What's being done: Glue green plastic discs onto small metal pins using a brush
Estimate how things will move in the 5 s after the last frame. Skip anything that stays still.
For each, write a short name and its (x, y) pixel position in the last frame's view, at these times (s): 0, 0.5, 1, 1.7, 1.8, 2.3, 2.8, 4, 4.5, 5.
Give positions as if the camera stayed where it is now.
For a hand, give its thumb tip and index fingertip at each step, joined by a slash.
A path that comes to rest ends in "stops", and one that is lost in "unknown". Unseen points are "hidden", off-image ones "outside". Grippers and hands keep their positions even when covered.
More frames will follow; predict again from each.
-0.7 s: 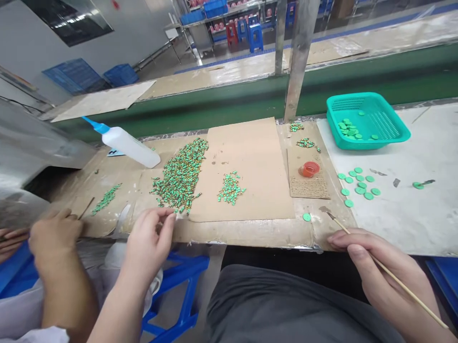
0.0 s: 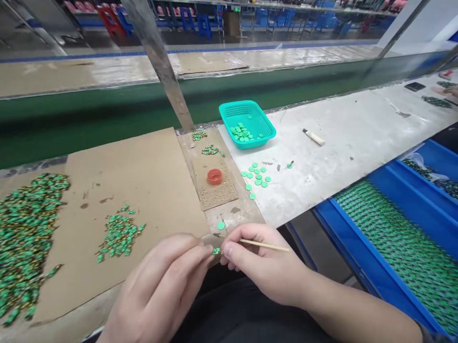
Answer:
wooden-handled glue brush: (252, 243) (251, 252) (254, 207) (257, 195) (255, 198) (254, 199) (242, 190) (247, 192) (255, 195) (253, 198)
small green and gold pin piece: (216, 252) (218, 264) (217, 222) (223, 222) (224, 222) (223, 224) (224, 225) stops
left hand: (198, 260)/(210, 251) (205, 264)/(210, 268) (212, 222)/(211, 222) (217, 224)/(218, 224) (219, 225)/(219, 225) stops
right hand: (217, 255)/(225, 263) (216, 264)/(226, 277) (255, 216)/(238, 205) (250, 210)/(247, 209) (249, 212)/(248, 212) (242, 222)/(242, 223) (224, 215)/(226, 217) (227, 211)/(230, 218) (229, 215)/(235, 225) (227, 219)/(227, 221)

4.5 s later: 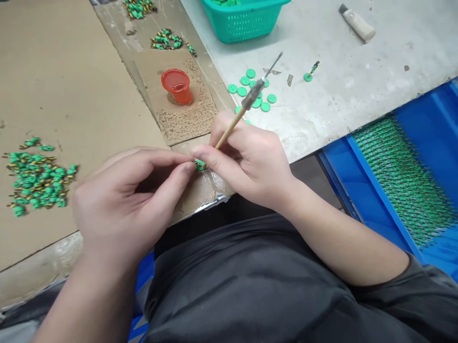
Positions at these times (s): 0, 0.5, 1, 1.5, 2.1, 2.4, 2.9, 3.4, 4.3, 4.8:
wooden-handled glue brush: (243, 109) (237, 112) (213, 99) (255, 133) (252, 143) (267, 128) (259, 132) (251, 138) (332, 167) (396, 165)
small green and gold pin piece: (198, 164) (198, 166) (171, 175) (113, 194) hidden (186, 169) (209, 171) (211, 171) (215, 161) (302, 65)
green plastic disc: (201, 166) (201, 166) (189, 177) (168, 197) (139, 233) (199, 172) (213, 172) (214, 172) (218, 163) (296, 74)
left hand: (189, 164)/(189, 164) (189, 166)/(191, 164) (193, 164)/(193, 166) (119, 177)/(123, 183) unknown
right hand: (192, 143)/(211, 164) (187, 149)/(195, 157) (179, 140)/(204, 160) (211, 150)/(235, 167) (209, 155)/(232, 172) (221, 135)/(239, 158) (212, 149)/(230, 167) (203, 158)/(222, 172) (296, 168)/(296, 182) (373, 160)/(362, 178)

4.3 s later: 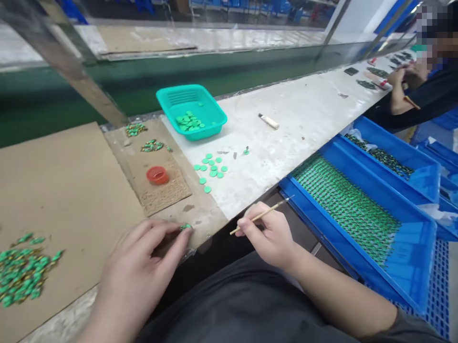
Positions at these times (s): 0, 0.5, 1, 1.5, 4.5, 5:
wooden-handled glue brush: (260, 215) (296, 205) (292, 203) (268, 214) (192, 190) (197, 194)
small green and gold pin piece: (184, 228) (241, 150) stops
green plastic disc: (188, 227) (240, 153) stops
green plastic disc: (207, 189) (207, 189) (207, 189) hidden hidden (182, 221)
left hand: (187, 233)/(184, 233) (243, 153)/(234, 151) (223, 153)/(215, 152) (197, 202)/(188, 211) unknown
right hand: (236, 221)/(242, 230) (280, 207)/(281, 217) (278, 207)/(279, 216) (266, 222)/(253, 209) (168, 198)/(170, 205) (169, 201)/(175, 208)

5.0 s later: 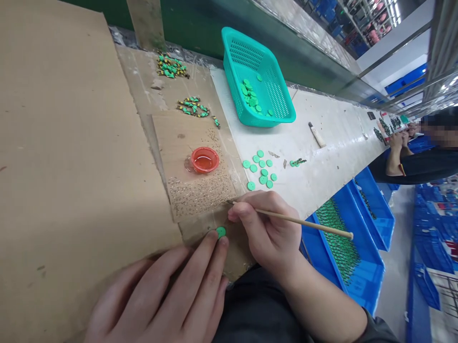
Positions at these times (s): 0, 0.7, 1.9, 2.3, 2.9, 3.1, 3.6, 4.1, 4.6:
wooden-handled glue brush: (290, 219) (307, 261) (335, 169) (249, 134) (262, 135) (343, 195) (301, 257) (299, 254) (310, 224)
left hand: (215, 280)/(224, 245) (215, 291)/(227, 256) (219, 283)/(226, 245) unknown
right hand: (233, 209)/(239, 221) (240, 247)/(242, 258) (254, 164)/(256, 181) (193, 137)/(215, 165) (205, 137)/(224, 167) (241, 187)/(248, 204) (235, 249)/(242, 260) (232, 246)/(241, 258) (278, 218)/(275, 235)

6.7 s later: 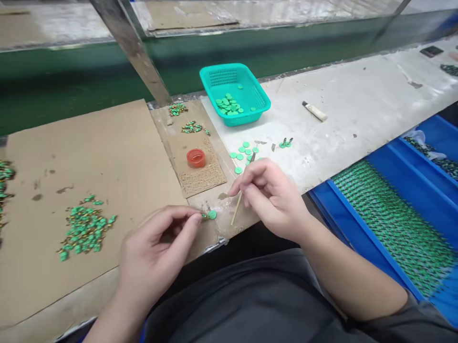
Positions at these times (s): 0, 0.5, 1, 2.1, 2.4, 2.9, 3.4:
wooden-handled glue brush: (241, 192) (248, 174) (242, 183) (221, 196) (205, 206) (241, 177) (228, 180)
small green and gold pin piece: (205, 216) (209, 211) (213, 210) hidden hidden (213, 215) (214, 214)
left hand: (198, 216)/(199, 221) (201, 216)/(203, 218) (207, 218)/(209, 217) (207, 216)/(209, 219) (203, 218)/(208, 221) (212, 221)/(210, 213) (212, 219)/(212, 221)
right hand: (244, 186)/(242, 186) (243, 183)/(254, 182) (238, 193)/(234, 197) (213, 209)/(212, 214) (208, 212)/(203, 216) (223, 204)/(232, 211) (209, 207)/(214, 215)

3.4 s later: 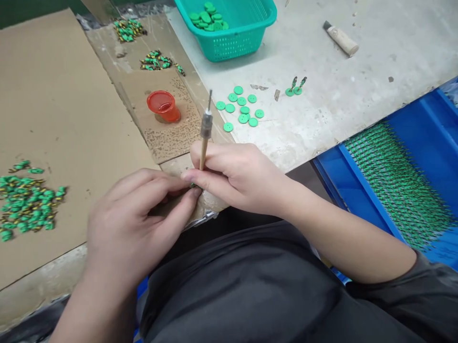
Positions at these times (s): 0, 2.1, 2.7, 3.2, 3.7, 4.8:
wooden-handled glue brush: (205, 135) (258, 151) (323, 174) (316, 174) (322, 172) (252, 204)
green plastic disc: (193, 185) (192, 188) (274, 88) (280, 88) (277, 94) (277, 94)
small green and gold pin piece: (192, 185) (182, 181) (278, 80) (284, 80) (281, 87) (281, 87)
green plastic disc: (253, 122) (253, 122) hidden hidden (252, 115) (193, 183)
left hand: (191, 190)/(190, 192) (180, 176)/(179, 178) (285, 79)/(268, 78) (289, 80)/(272, 80) (250, 113)/(243, 113) (194, 189)/(195, 184)
right hand: (177, 174)/(191, 185) (229, 165)/(239, 182) (302, 178)/(301, 196) (297, 177)/(296, 194) (306, 174)/(305, 192) (234, 226)/(245, 236)

